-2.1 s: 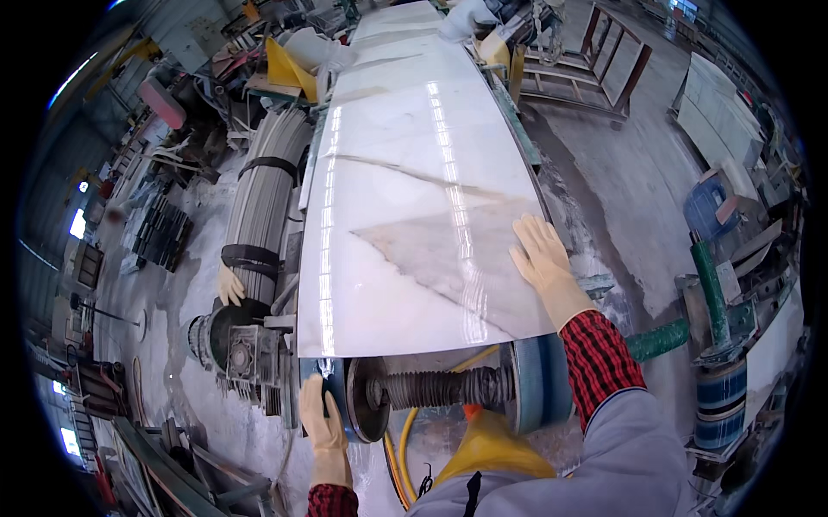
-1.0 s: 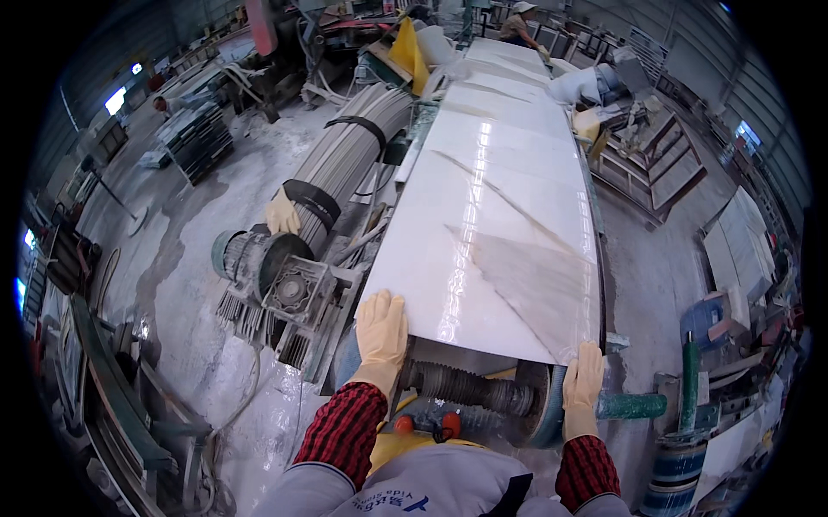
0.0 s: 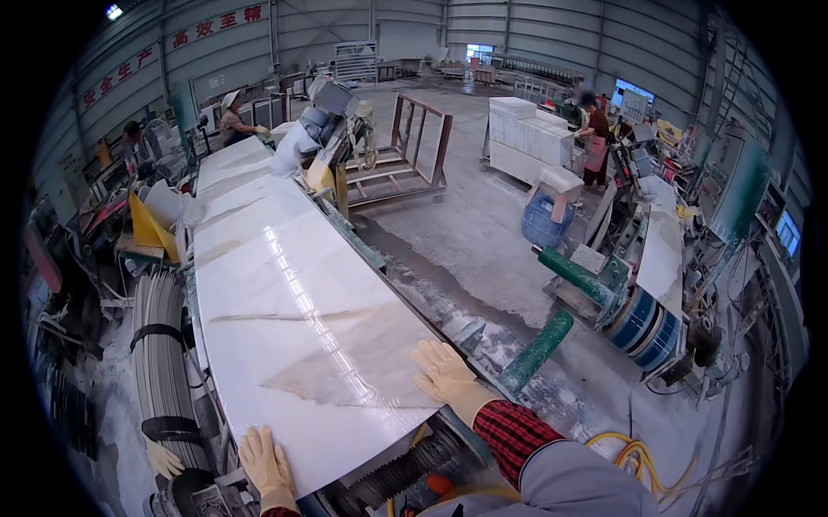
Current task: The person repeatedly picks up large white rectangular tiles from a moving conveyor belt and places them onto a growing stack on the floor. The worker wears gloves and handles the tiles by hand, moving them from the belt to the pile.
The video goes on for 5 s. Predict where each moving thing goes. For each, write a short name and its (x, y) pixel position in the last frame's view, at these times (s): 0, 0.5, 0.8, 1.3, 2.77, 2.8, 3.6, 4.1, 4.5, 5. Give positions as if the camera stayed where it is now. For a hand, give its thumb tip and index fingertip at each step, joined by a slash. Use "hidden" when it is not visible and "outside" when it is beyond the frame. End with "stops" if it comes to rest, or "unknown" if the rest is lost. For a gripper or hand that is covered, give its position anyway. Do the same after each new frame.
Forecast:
white marble tile with large beige patch: (339, 403) (343, 406) (343, 407) (343, 409) (342, 413) (342, 413) (344, 415) (347, 416) stops
left hand: (278, 450)/(264, 431) (270, 452)/(261, 433) (271, 454)/(261, 435) (271, 455)/(260, 437) (282, 457)/(272, 441) (282, 457)/(272, 441) (283, 460)/(273, 444) stops
right hand: (416, 377)/(415, 354) (419, 374)/(415, 359) (420, 374)/(416, 359) (421, 375)/(418, 361) (432, 378)/(427, 365) (432, 378)/(427, 365) (435, 380)/(430, 367) stops

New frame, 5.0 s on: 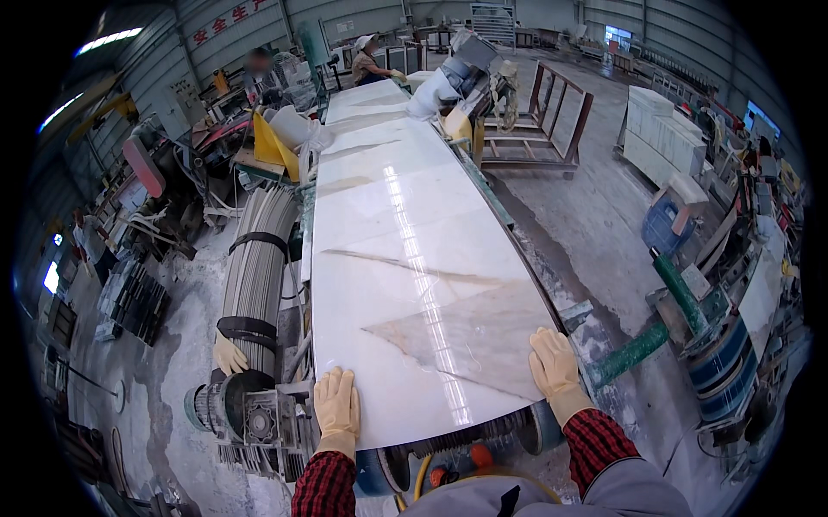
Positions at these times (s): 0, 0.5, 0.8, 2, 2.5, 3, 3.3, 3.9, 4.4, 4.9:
white marble tile with large beige patch: (436, 364) (437, 366) (437, 368) (437, 374) (436, 377) (432, 377) (432, 378) (433, 380) stops
left hand: (354, 391)/(349, 373) (354, 393)/(349, 375) (354, 394)/(350, 376) (359, 398)/(354, 380) (360, 399)/(355, 381) (360, 402)/(355, 385) (359, 402)/(355, 386) (360, 404)/(355, 388) stops
right hand: (534, 354)/(533, 341) (533, 356)/(534, 344) (535, 358)/(534, 345) (539, 360)/(538, 348) (540, 362)/(539, 349) (539, 365)/(539, 352) (539, 365)/(539, 353) (540, 367)/(540, 356) stops

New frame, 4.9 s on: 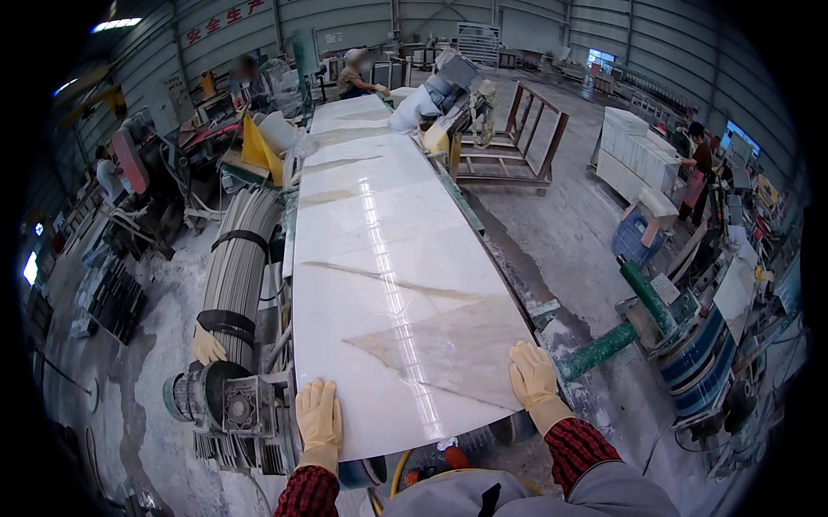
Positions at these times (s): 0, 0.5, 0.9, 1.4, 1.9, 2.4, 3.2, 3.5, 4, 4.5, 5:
white marble tile with large beige patch: (409, 379) (410, 380) (411, 381) (411, 382) (412, 385) (411, 387) (437, 389) (431, 390) (435, 414) (437, 418) (534, 374)
left hand: (337, 402)/(332, 385) (336, 404)/(332, 387) (337, 406)/(333, 389) (338, 407)/(333, 390) (339, 410)/(334, 393) (337, 414)/(332, 397) (333, 415)/(327, 398) (330, 423)/(328, 406) (337, 458)/(335, 438) (386, 393)/(363, 386) (424, 381)/(391, 398)

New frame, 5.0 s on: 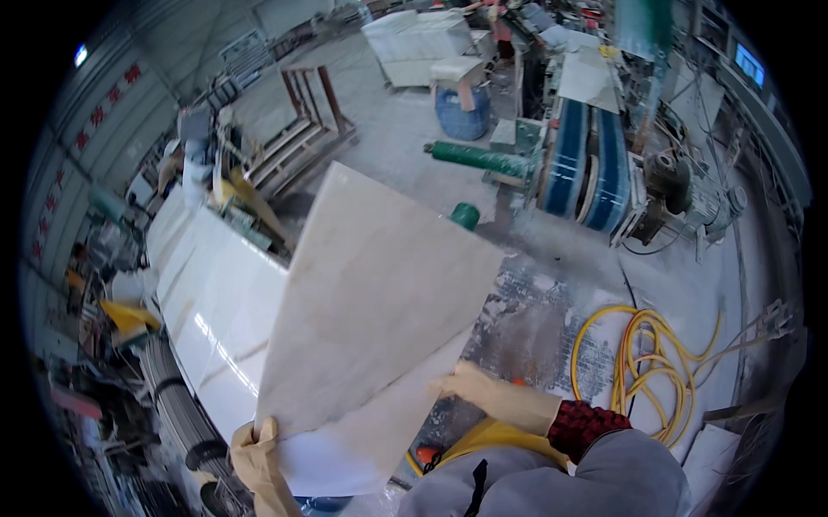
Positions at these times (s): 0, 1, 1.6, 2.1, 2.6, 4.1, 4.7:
white marble tile with large beige patch: (366, 339) (575, 207) (587, 157) (587, 140) (586, 130) (580, 113) (580, 113)
left hand: (268, 416)/(264, 441) (514, 233)/(508, 221) (529, 180)/(534, 199) (528, 200)/(526, 214) (530, 190)/(533, 204) (513, 197)/(511, 210) (482, 243)/(482, 251)
right hand: (426, 383)/(423, 379) (603, 222)/(606, 227) (617, 234)/(611, 241) (609, 232)/(600, 250) (610, 218)/(605, 240) (615, 221)/(600, 225) (572, 244)/(563, 254)

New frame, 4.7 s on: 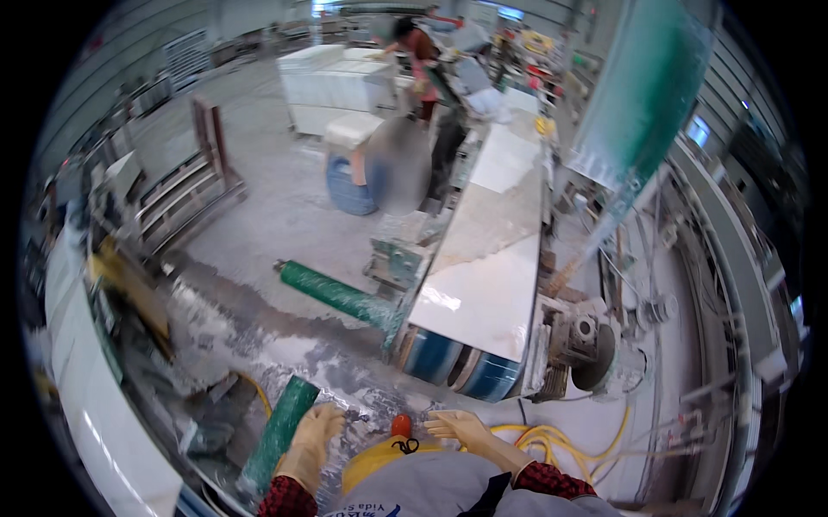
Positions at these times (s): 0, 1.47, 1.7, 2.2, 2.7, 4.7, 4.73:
white marble tile with thin diagonal vein: (114, 452) (114, 452) (146, 486) (158, 479) (172, 489) (166, 476) (166, 476)
left hand: (329, 404)/(332, 406) outside outside outside outside outside outside
right hand: (438, 414)/(429, 415) outside outside (204, 496)/(196, 481) (173, 442)/(158, 424) (237, 505)/(226, 487) (237, 506)/(225, 488)

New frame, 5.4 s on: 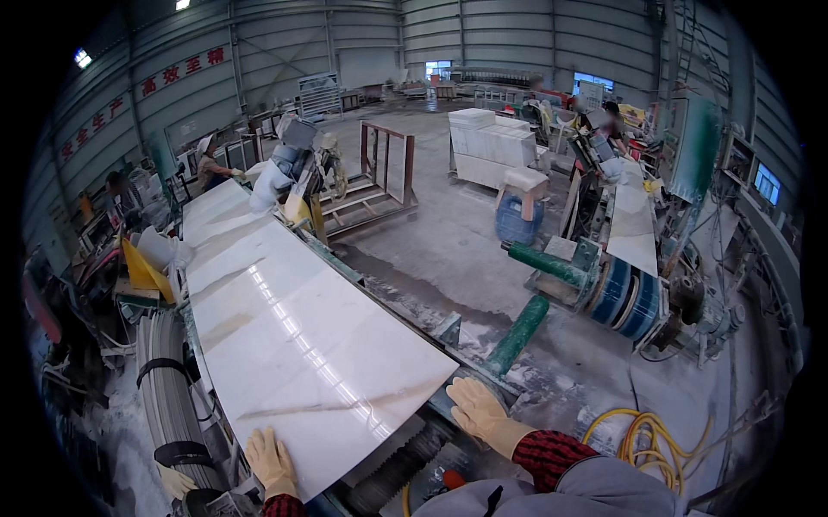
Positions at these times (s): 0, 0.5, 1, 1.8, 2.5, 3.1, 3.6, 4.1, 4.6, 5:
white marble tile with thin diagonal vein: (336, 401) (338, 404) (334, 405) (339, 406) (343, 409) (343, 410) (344, 412) (343, 414) (344, 413) (364, 422)
left hand: (280, 446)/(268, 431) (277, 447)/(266, 431) (276, 443)/(264, 431) (270, 448)/(260, 435) (271, 450)/(261, 436) (273, 451)/(262, 438) (274, 452)/(263, 440) (279, 457)/(268, 444) (297, 480)/(284, 464) (319, 497)/(303, 481)
right hand: (453, 411)/(449, 390) (454, 413)/(450, 391) (452, 414)/(449, 393) (455, 417)/(452, 396) (458, 419)/(454, 397) (459, 421)/(456, 399) (461, 422)/(458, 400) (411, 459)/(413, 447) (366, 440)/(365, 446) (388, 448)/(385, 457)

